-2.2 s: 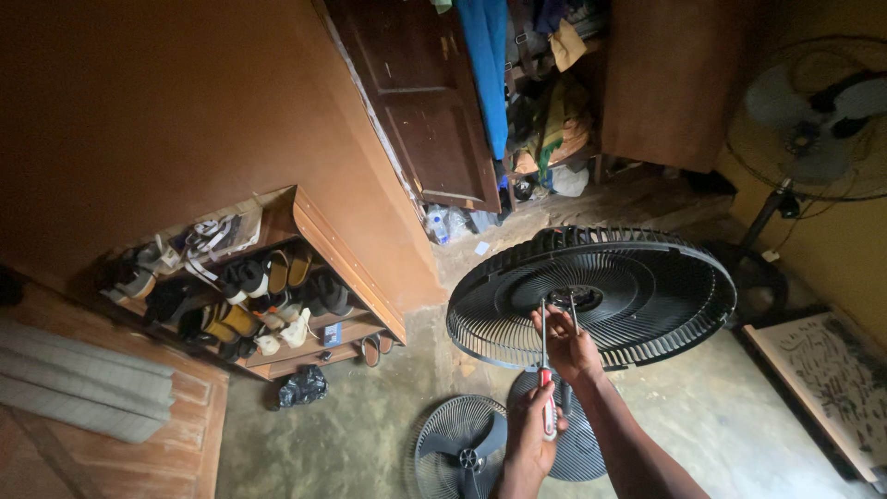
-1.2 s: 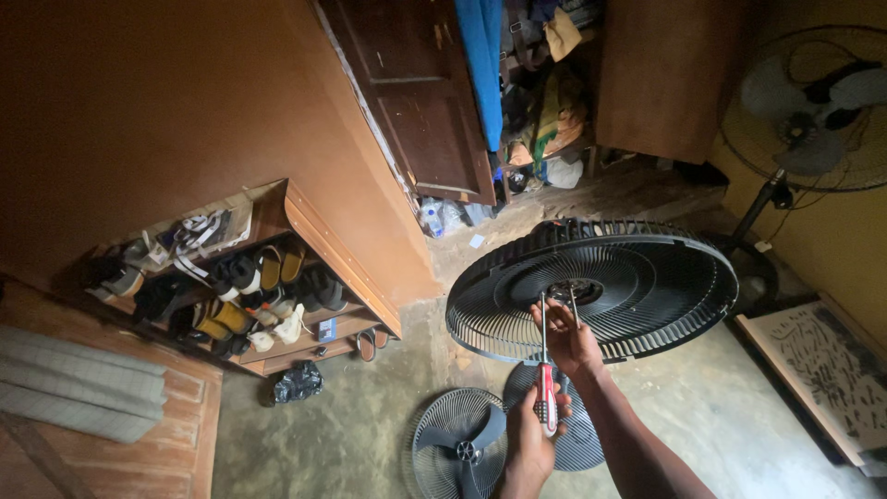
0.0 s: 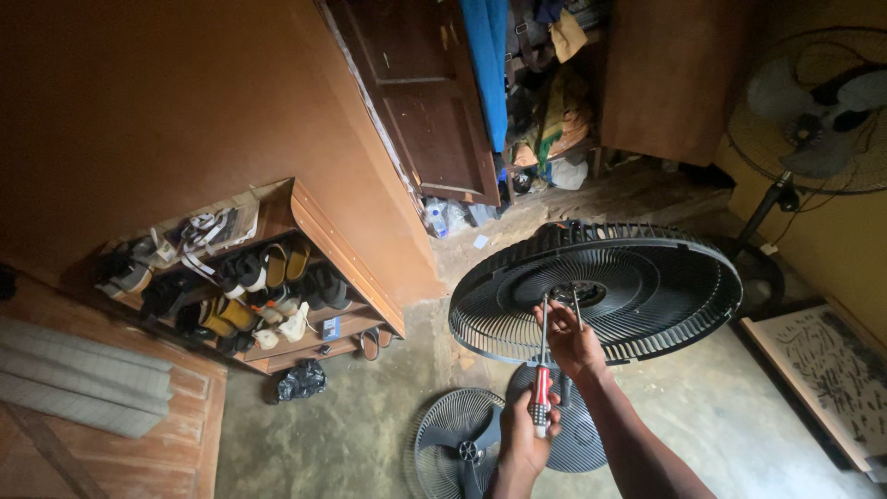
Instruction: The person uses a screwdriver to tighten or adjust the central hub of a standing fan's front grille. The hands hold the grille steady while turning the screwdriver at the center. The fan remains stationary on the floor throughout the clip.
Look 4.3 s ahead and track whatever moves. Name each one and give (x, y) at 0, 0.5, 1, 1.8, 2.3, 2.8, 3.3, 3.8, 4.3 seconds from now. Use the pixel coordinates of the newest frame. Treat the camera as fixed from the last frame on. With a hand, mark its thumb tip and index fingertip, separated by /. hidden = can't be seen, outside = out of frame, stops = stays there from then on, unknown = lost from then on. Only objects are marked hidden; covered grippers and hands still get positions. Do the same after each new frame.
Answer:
red-handled screwdriver: (542, 370) (544, 370) (545, 368) (544, 366) (542, 376) (543, 392) (560, 388) (589, 361) (596, 352)
left hand: (530, 386)/(549, 382) (540, 383)/(548, 380) (527, 377)/(543, 378) (527, 380)/(544, 375) (542, 395)/(542, 391) (540, 410)/(542, 413) (558, 407)/(560, 404) (592, 374)/(594, 376) (601, 364)/(600, 368)
right hand: (567, 307)/(554, 305) (571, 307)/(556, 305) (570, 306)/(555, 303) (571, 307)/(557, 304) (572, 307)/(555, 305) (568, 313)/(560, 314) (608, 345)/(598, 344) (698, 319)/(698, 327) (702, 312)/(715, 309)

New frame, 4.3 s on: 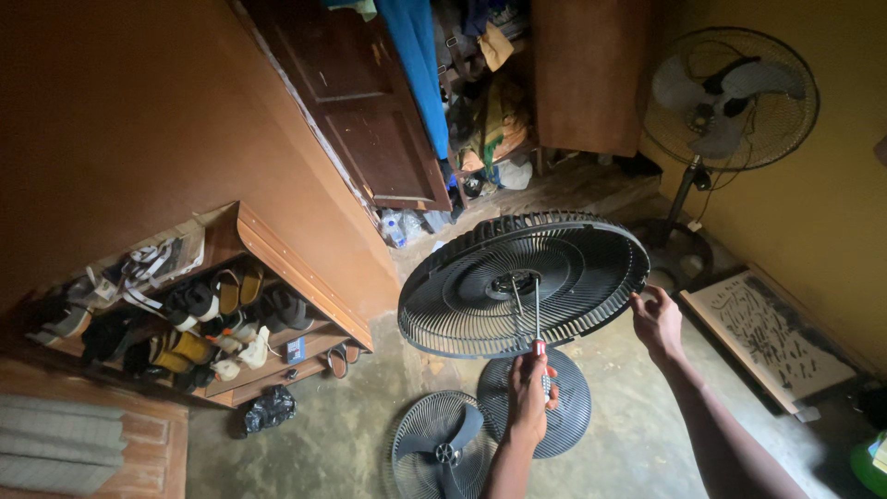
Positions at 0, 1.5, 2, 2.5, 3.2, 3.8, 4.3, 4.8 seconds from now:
red-handled screwdriver: (538, 344) (554, 339) (552, 333) (555, 341) (550, 340) (561, 342) (551, 337) (553, 344)
left hand: (543, 354)/(544, 358) (551, 349)/(563, 348) (547, 338)/(566, 341) (570, 350)/(563, 356) (563, 348)/(561, 356) (563, 351)/(574, 353) (547, 350)/(560, 357) (557, 349)/(563, 372)

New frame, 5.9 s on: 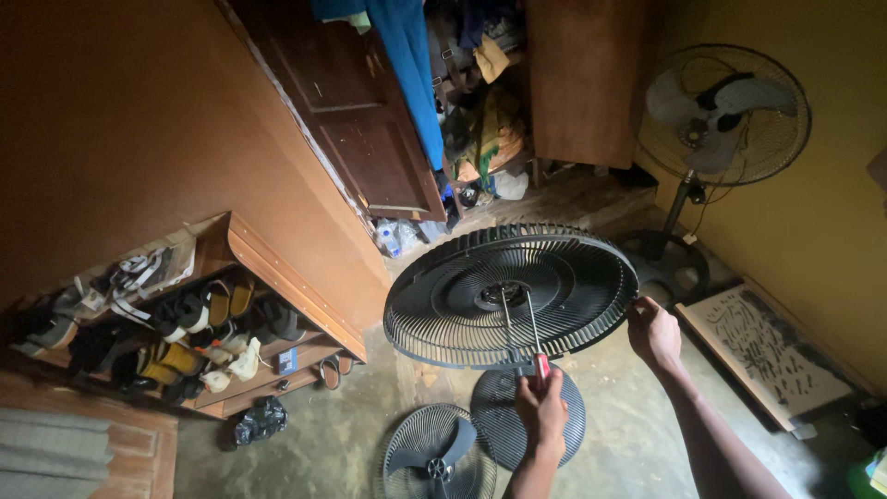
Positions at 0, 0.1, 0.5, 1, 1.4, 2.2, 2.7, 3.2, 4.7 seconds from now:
left hand: (555, 372)/(545, 378) (546, 369)/(552, 378) (546, 368)/(563, 377) (532, 367)/(548, 375) (555, 374)/(548, 380) (559, 366)/(562, 378) (537, 360)/(560, 365) (563, 370)/(579, 377) (563, 371)/(577, 374)
right hand: (629, 306)/(632, 307) (627, 305)/(631, 307) (628, 301)/(632, 305) (625, 301)/(631, 300) (626, 305)/(632, 302) (551, 331)/(541, 349) (544, 329)/(536, 347) (553, 331)/(550, 344) (553, 332)/(550, 354)

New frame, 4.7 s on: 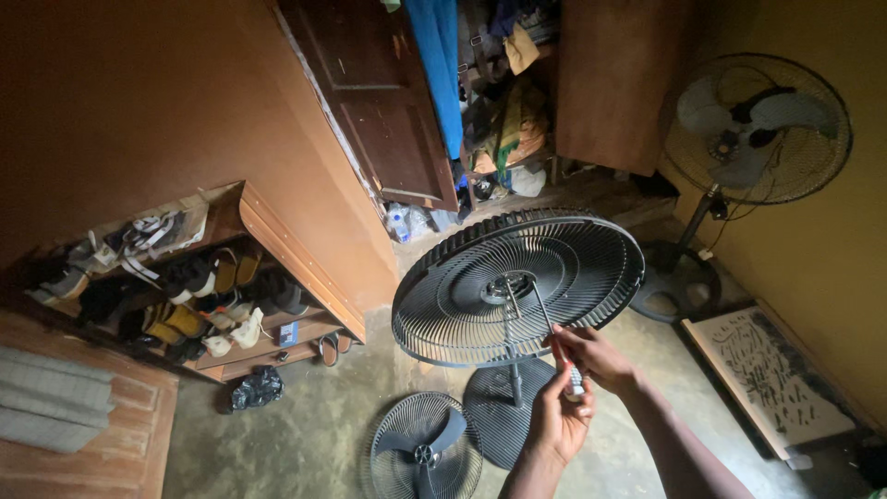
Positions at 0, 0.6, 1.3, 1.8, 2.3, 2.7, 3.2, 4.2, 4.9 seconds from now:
left hand: (563, 366)/(577, 370) (585, 369)/(586, 378) (582, 377)/(583, 389) (565, 371)/(583, 380) (550, 368)/(578, 375) (560, 373)/(572, 381) (582, 375)/(586, 394) (535, 364)/(558, 373) (544, 374)/(555, 387)
right hand: (557, 326)/(551, 348) (551, 334)/(560, 346) (544, 342)/(559, 359) (559, 339)/(561, 355) (559, 334)/(548, 345) (549, 346)/(552, 363) (555, 341)/(565, 361) (550, 345)/(543, 364) (549, 347)/(542, 362)

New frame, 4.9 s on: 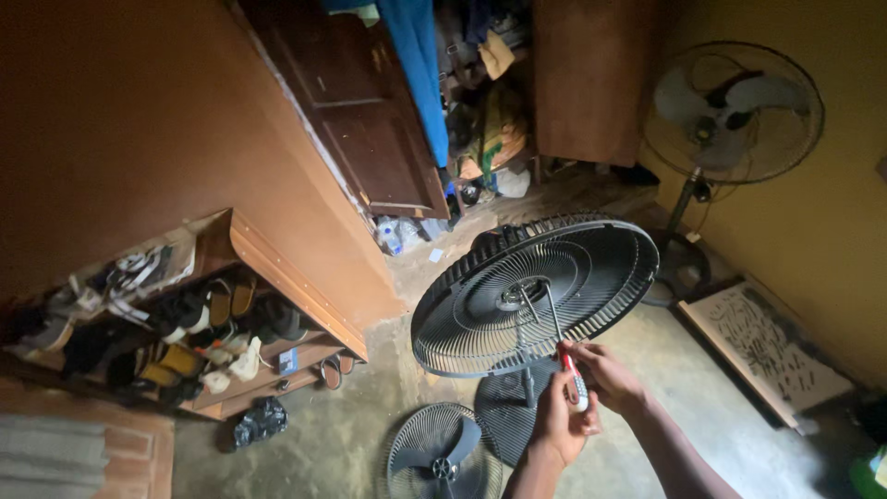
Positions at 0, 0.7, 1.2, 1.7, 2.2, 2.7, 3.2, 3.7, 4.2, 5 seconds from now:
red-handled screwdriver: (563, 348) (556, 350) (556, 354) (554, 358) (544, 370) (542, 391) (530, 424) (522, 420) (520, 403) (527, 374)
left hand: (568, 373)/(580, 385) (548, 368)/(564, 380) (554, 373)/(572, 382) (549, 380)/(573, 380) (537, 389)/(559, 396) (534, 407)/(553, 420) (520, 429)/(533, 425) (514, 439)/(534, 446) (516, 422)/(528, 432) (533, 394)/(537, 404)
right hand: (568, 345)/(563, 361) (560, 347)/(558, 366) (556, 346)/(556, 369) (567, 307)/(559, 317) (551, 300)/(544, 303) (549, 299)/(542, 298) (544, 292)/(541, 291) (547, 296)/(550, 300) (564, 346)/(554, 354) (533, 324)/(528, 339)

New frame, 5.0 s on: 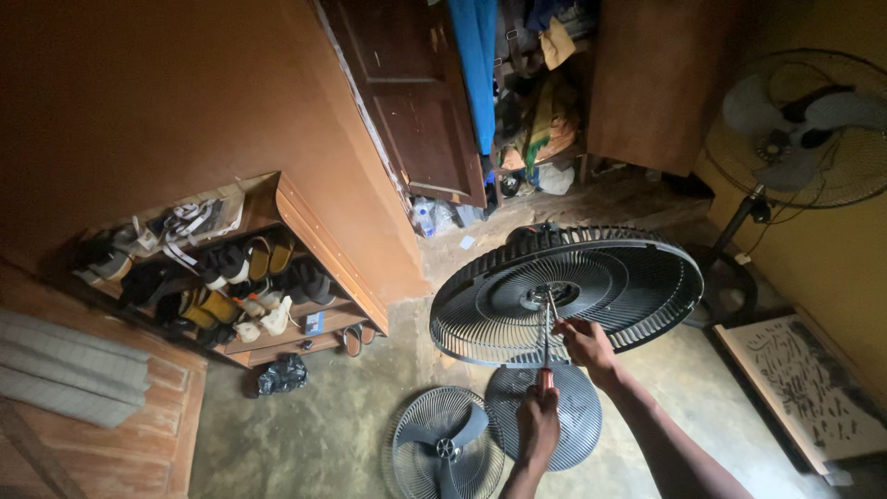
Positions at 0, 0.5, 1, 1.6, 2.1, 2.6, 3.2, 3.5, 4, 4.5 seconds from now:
left hand: (549, 390)/(551, 400) (551, 390)/(548, 396) (554, 387)/(561, 400) (579, 391)/(568, 392) (552, 382)/(571, 382) (560, 377)/(577, 387) (565, 381)/(563, 387) (550, 376)/(570, 394) (563, 390)/(557, 390) (558, 384)/(557, 391)
right hand: (560, 321)/(553, 335) (558, 320)/(553, 337) (558, 321)/(552, 338) (555, 326)/(551, 340) (561, 323)/(554, 339) (557, 323)/(553, 340) (555, 326)/(550, 342) (553, 325)/(547, 341) (555, 323)/(547, 339) (578, 312)/(573, 321)

